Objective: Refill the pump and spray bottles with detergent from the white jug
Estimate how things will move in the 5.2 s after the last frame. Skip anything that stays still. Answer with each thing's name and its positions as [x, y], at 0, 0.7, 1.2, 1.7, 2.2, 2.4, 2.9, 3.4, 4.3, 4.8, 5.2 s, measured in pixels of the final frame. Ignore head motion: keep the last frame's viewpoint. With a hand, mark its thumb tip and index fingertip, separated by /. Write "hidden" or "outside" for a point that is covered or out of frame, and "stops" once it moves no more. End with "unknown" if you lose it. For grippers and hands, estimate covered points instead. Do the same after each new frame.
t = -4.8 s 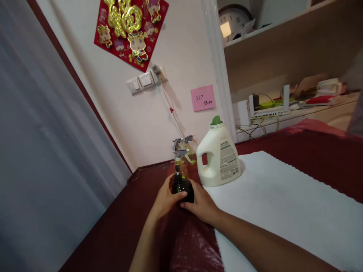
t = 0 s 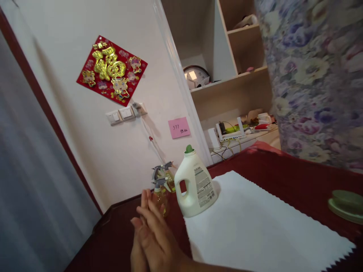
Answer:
white detergent jug: [195, 185] [195, 185] [195, 185] [195, 185] [195, 185] [197, 181] [199, 181] [200, 182] stops
right hand: [137, 224]/[138, 201] [193, 116]/[182, 134] unknown

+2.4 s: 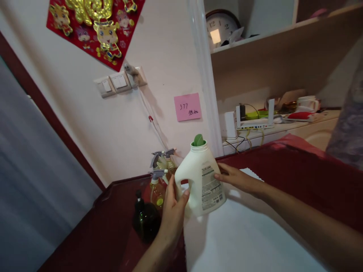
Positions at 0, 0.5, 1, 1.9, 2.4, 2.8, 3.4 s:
white detergent jug: [201, 181] [203, 178] [205, 179] [209, 180] [207, 181] [207, 181] [211, 181]
left hand: [188, 188]/[175, 174] [190, 195]/[181, 181] [188, 195]/[182, 183] [187, 200]/[186, 194] [184, 196]/[181, 186] [184, 194]/[182, 183] [185, 197]/[185, 184]
right hand: [212, 174]/[206, 166] [210, 188]/[204, 175] [211, 187]/[207, 173] [212, 192]/[210, 185] [213, 185]/[211, 172] [209, 185]/[208, 177] [213, 183]/[212, 177]

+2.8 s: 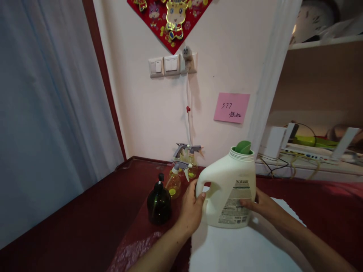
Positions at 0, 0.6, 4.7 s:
dark green round bottle: [159, 206] [159, 206] outside
black pump head with tube: [161, 178] [161, 178] [218, 250]
white detergent jug: [230, 190] [234, 192] [255, 198]
right hand: [238, 197]/[234, 187] [243, 196]/[239, 188] outside/[225, 244]

